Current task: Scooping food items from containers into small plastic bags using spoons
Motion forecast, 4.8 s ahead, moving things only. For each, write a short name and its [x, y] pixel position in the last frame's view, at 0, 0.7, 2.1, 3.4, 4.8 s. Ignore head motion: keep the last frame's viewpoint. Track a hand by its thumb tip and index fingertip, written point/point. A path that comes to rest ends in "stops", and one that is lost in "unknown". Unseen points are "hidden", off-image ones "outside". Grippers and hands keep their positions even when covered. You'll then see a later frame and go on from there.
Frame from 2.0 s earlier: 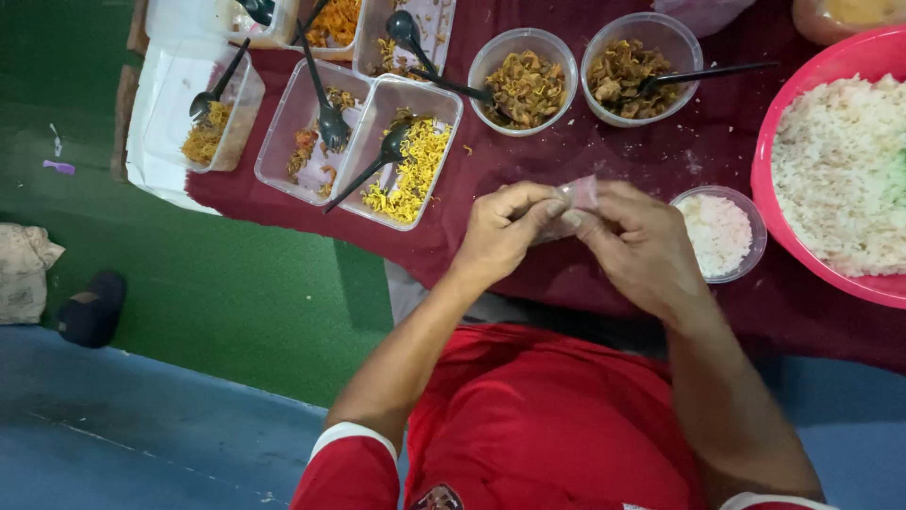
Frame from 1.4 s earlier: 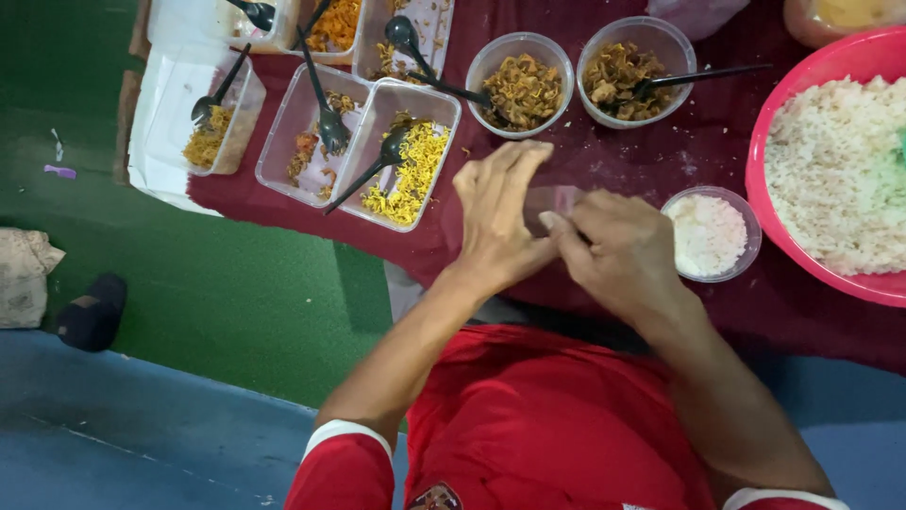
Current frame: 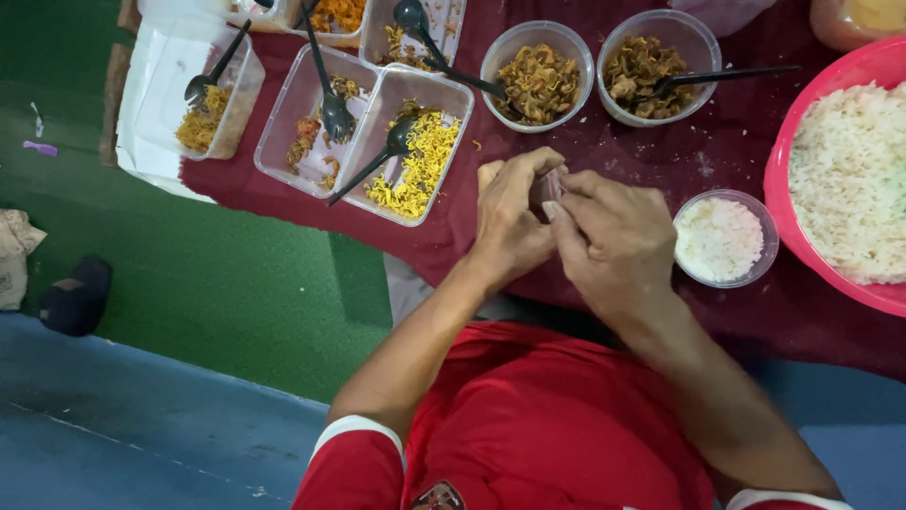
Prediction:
small clear plastic bag: [546, 191] [542, 196] [554, 197] [546, 211] [541, 212]
left hand: [569, 200]/[559, 161] [561, 188]/[557, 174] [584, 225]/[573, 178] [570, 217]/[568, 191] [573, 229]/[557, 208]
right hand: [549, 203]/[555, 200] [532, 207]/[545, 188] [548, 224]/[559, 217] [583, 204]/[551, 198] [532, 246]/[544, 214]

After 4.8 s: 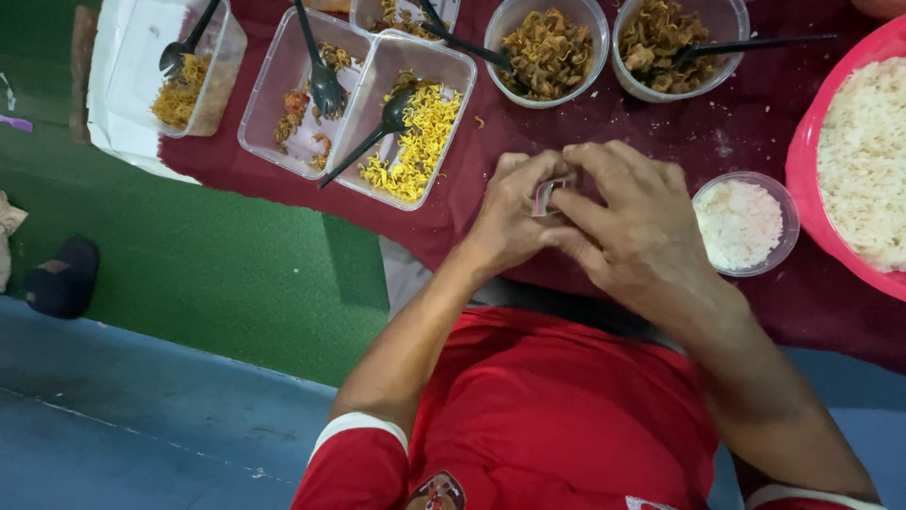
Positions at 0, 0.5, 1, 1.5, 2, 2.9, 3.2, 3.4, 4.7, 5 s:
left hand: [582, 214]/[565, 190] [572, 202]/[574, 175] [582, 197]/[567, 188] [575, 196]/[570, 179] [593, 213]/[575, 171] [572, 199]/[542, 199] [596, 217]/[566, 182] [596, 221]/[572, 171] [574, 212]/[576, 170] [585, 207]/[577, 167]
right hand: [540, 232]/[553, 198] [539, 208]/[546, 204] [568, 186]/[583, 164] [557, 179]/[594, 165] [551, 180]/[570, 182] [544, 182]/[548, 163] [662, 124]/[678, 121] [637, 144]/[645, 131] [548, 210]/[581, 209] [530, 209]/[557, 204]

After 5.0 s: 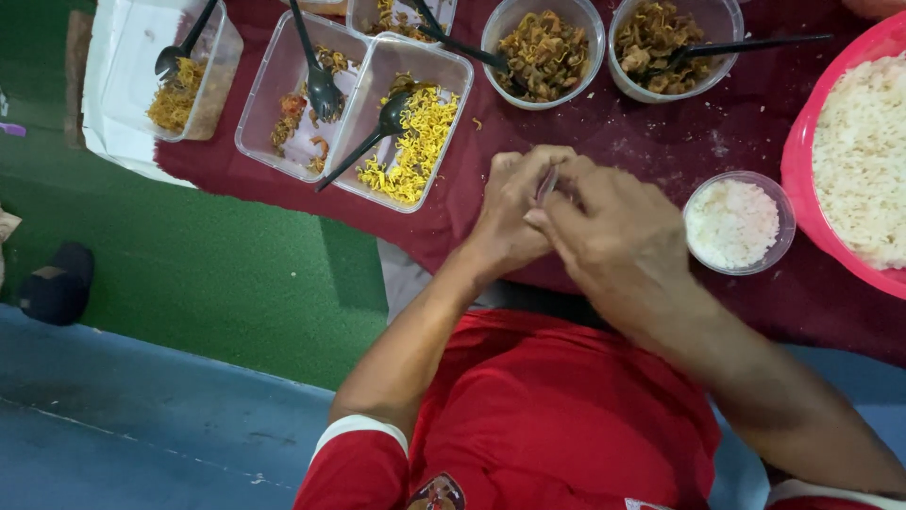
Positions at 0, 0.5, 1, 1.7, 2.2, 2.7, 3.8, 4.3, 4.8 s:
black plastic spoon: [738, 45] [738, 45] [738, 45] [738, 45] [738, 45] [738, 45] [738, 45] [738, 45] [725, 80]
round clear tub of brown fried food: [675, 44] [675, 44] [675, 44] [675, 44] [675, 44] [675, 44] [675, 44] [678, 37] [676, 64]
left hand: [585, 208]/[576, 168] [592, 204]/[557, 178] [595, 211]/[564, 183] [584, 205]/[576, 170] [589, 200]/[574, 179] [571, 187]/[577, 164] [586, 201]/[554, 182] stops
right hand: [531, 210]/[557, 204] [548, 219]/[577, 173] [581, 210]/[607, 169] [541, 217]/[550, 195] [547, 225]/[555, 208] [548, 188]/[547, 193] [689, 104]/[698, 111] [674, 91]/[679, 103] [712, 90]/[759, 67]

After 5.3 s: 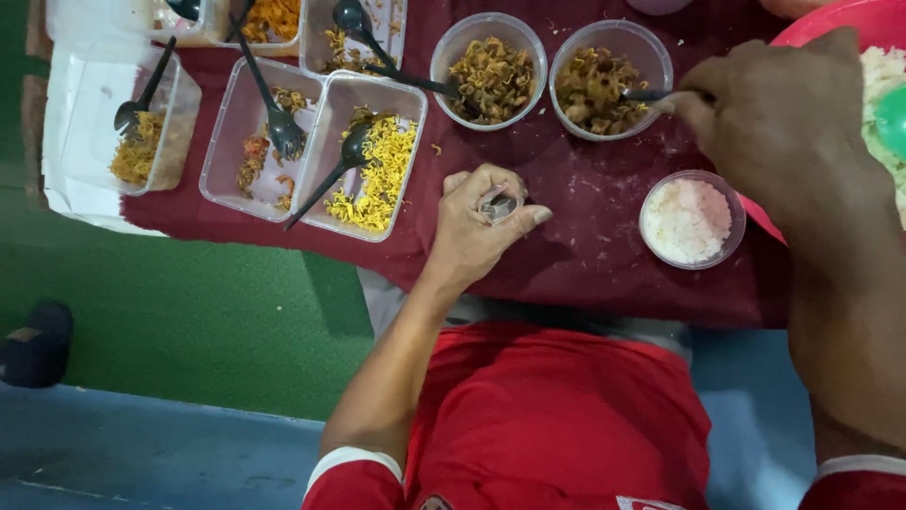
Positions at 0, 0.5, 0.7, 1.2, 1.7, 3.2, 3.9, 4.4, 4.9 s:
small clear plastic bag: [495, 205] [499, 205] [500, 205] [501, 205] [530, 194] [549, 205] [566, 217] [563, 222] [564, 224]
black plastic spoon: [657, 95] [642, 95] [646, 75] [655, 100] [648, 81] [690, 57] [704, 168] [672, 182] [670, 180]
left hand: [547, 212]/[517, 205] [550, 211]/[520, 204] [548, 211]/[519, 203] [548, 211]/[520, 205] [577, 189]/[547, 191] [597, 212]/[563, 209] [614, 232]/[578, 208] [603, 224]/[571, 211] [617, 230]/[575, 199]
right hand: [666, 96]/[692, 86] [639, 101]/[646, 78] [648, 80]/[663, 61] [636, 93]/[654, 84] [658, 52]/[652, 68] [741, 7]/[717, 45] [752, 122]/[733, 144] [708, 135]/[695, 161] [697, 138]/[695, 161]

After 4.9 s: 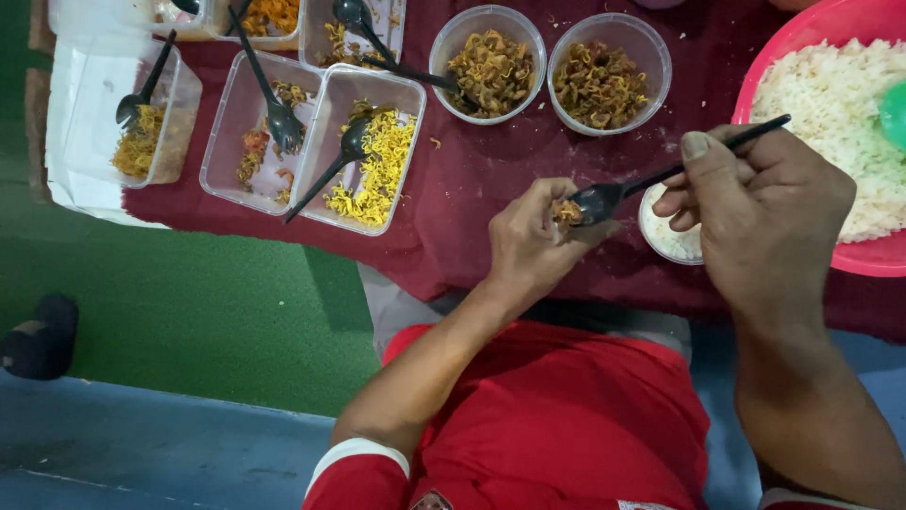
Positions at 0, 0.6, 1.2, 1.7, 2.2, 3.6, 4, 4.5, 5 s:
small clear plastic bag: [559, 220] [564, 222] [565, 225] [563, 227] [563, 224] [554, 230] [555, 231] [558, 227] [563, 200]
black plastic spoon: [662, 176] [680, 174] [663, 189] [625, 214] [615, 229] [627, 249] [637, 224] [675, 213] [748, 102]
left hand: [613, 226]/[571, 195] [603, 222]/[572, 202] [617, 231]/[572, 200] [611, 232]/[576, 207] [602, 230]/[574, 203] [593, 236]/[574, 212] [608, 240]/[576, 211] [601, 235]/[573, 213] [617, 205]/[582, 195]
right hand: [691, 133]/[689, 157] [718, 131]/[712, 157] [686, 156]/[687, 175] [619, 203]/[643, 201] [595, 233]/[616, 209] [625, 256]/[635, 242] [648, 220]/[666, 211] [695, 203]/[693, 205] [811, 68]/[781, 98]

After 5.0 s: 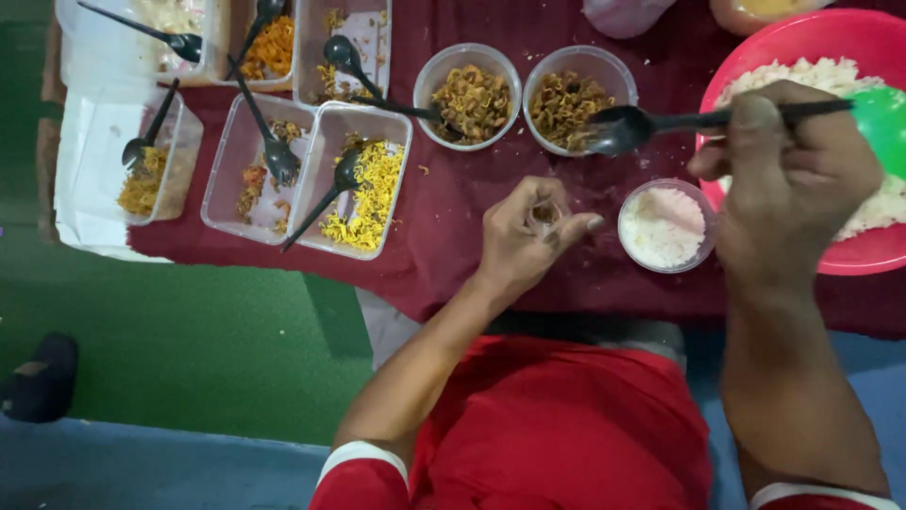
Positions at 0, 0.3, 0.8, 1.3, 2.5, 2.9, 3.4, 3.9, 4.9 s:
black plastic spoon: [699, 120] [685, 91] [605, 111] [611, 102] [626, 94] [659, 152] [634, 176] [627, 176] [594, 217]
left hand: [593, 219]/[561, 211] [586, 207]/[556, 203] [591, 223]/[556, 202] [583, 216]/[549, 192] [578, 215]/[550, 198] [572, 216]/[542, 199] [560, 219]/[542, 195] [589, 222]/[552, 198] [590, 234]/[570, 199]
right hand: [748, 89]/[729, 116] [735, 59]/[716, 79] [620, 98]/[618, 97] [627, 80]/[624, 80] [666, 53]/[657, 83] [700, 112]/[683, 129] [661, 140]/[652, 162] [645, 141]/[637, 168] [595, 212]/[604, 200]

